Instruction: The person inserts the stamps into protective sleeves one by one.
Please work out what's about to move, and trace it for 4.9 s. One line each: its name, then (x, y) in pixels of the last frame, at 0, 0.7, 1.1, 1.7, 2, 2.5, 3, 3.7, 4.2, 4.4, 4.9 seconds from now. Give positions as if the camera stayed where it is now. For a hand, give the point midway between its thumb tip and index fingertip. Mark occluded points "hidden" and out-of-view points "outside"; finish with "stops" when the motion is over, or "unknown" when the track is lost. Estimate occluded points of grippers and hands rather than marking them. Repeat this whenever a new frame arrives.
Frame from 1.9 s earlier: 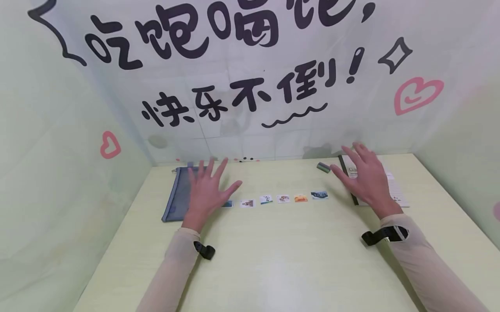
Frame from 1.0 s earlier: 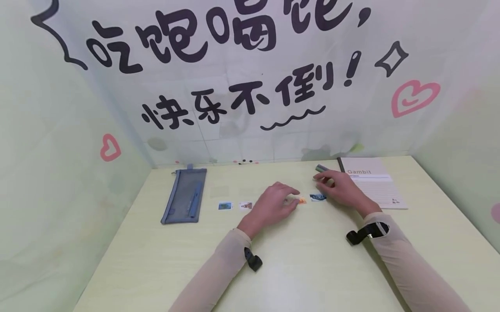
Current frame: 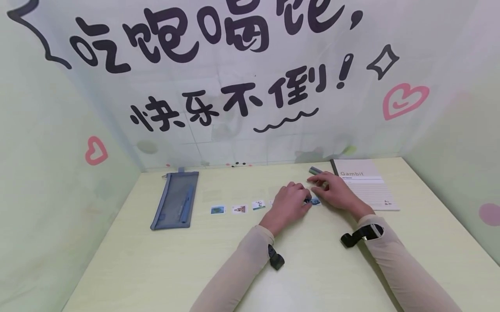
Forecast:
dark blue stamp: (314, 201) (313, 201) (314, 200) (306, 195) (292, 193) (270, 206) (266, 211) stops
clear protective sleeve: hidden hidden (313, 186) (313, 183) (302, 190) (283, 209) (282, 214) stops
left hand: (313, 202) (315, 202) (315, 201) (309, 194) (292, 194) (271, 208) (266, 215) stops
right hand: (313, 185) (313, 186) (313, 184) (314, 180) (305, 187) (287, 207) (286, 214) (285, 218) stops

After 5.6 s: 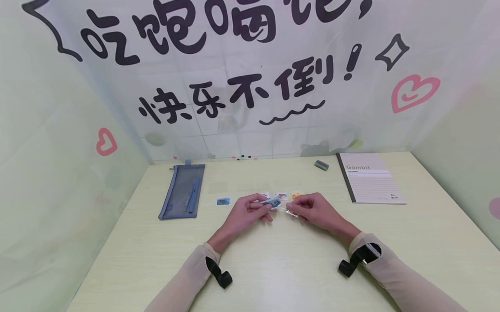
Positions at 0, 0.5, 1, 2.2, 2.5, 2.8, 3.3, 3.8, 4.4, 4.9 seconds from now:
dark blue stamp: (273, 203) (274, 205) (277, 208) (280, 207) (280, 209) stops
left hand: (272, 207) (274, 210) (276, 215) (275, 211) (275, 213) (277, 215) (278, 215) stops

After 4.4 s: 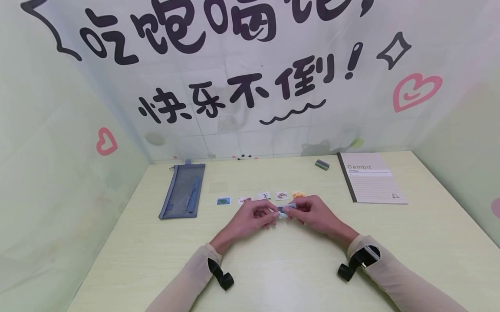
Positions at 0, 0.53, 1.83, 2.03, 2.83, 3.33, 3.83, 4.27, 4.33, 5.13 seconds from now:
dark blue stamp: (284, 210) (284, 211) (320, 186) stops
orange stamp: (298, 195) (298, 195) (298, 195) (298, 195) (302, 193) (299, 193) (299, 193) (299, 192) (298, 191) (274, 196)
clear protective sleeve: (284, 211) (284, 212) (320, 187) (319, 188) (317, 189) hidden hidden hidden hidden hidden
clear protective sleeve: hidden hidden hidden hidden hidden hidden (299, 181) (300, 180) (299, 174) (285, 199)
left hand: (280, 216) (281, 218) (303, 194) (303, 194) (304, 193) (299, 192) (299, 190) (299, 191) (299, 190) (274, 195)
right hand: (288, 214) (286, 212) (320, 188) (320, 189) (316, 186) (301, 178) (298, 182) (300, 176) (301, 174) (286, 197)

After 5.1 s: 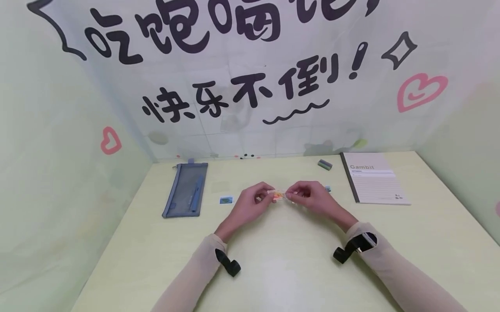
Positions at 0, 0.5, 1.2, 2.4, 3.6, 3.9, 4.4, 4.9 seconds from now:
orange stamp: (277, 196) (274, 209) (276, 210) stops
clear protective sleeve: (287, 198) (287, 209) (287, 211) (286, 212) (282, 210) stops
left hand: (277, 195) (273, 208) (274, 210) stops
right hand: (288, 197) (290, 209) (290, 211) (288, 212) stops

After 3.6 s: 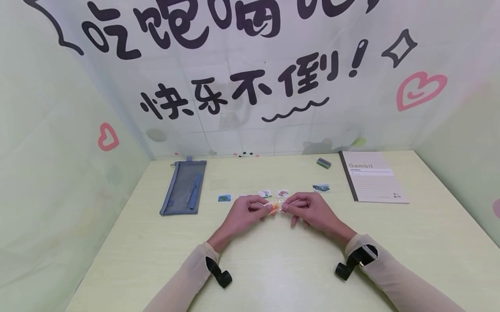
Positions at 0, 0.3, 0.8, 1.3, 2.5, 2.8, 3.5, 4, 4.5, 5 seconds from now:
orange stamp: (274, 208) (275, 210) (276, 212) (276, 210) (278, 212) (279, 212) (281, 213) (280, 214) (295, 191) (297, 189)
clear protective sleeve: (281, 208) (282, 209) (281, 211) (280, 210) (281, 212) (281, 212) (282, 213) (280, 214) (295, 191) (297, 188)
left hand: (273, 210) (274, 210) (275, 212) (273, 211) (275, 214) (276, 214) (277, 216) (276, 217) (278, 205) (285, 193)
right hand: (285, 208) (285, 209) (284, 210) (284, 210) (284, 211) (283, 212) (283, 212) (281, 212) (296, 190) (300, 186)

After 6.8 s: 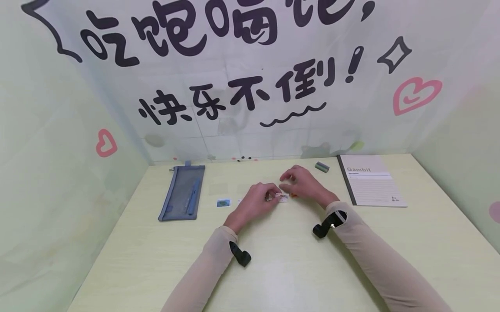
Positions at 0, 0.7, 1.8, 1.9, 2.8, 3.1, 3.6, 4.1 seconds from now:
white stamp with reddish picture: (282, 198) (283, 198) (271, 209) (272, 210) (271, 207) (273, 209) stops
clear protective sleeve: hidden (281, 180) (287, 212) (287, 214) stops
left hand: (282, 198) (283, 196) (269, 210) (270, 210) (268, 207) (269, 209) stops
right hand: (282, 184) (285, 180) (288, 211) (289, 213) stops

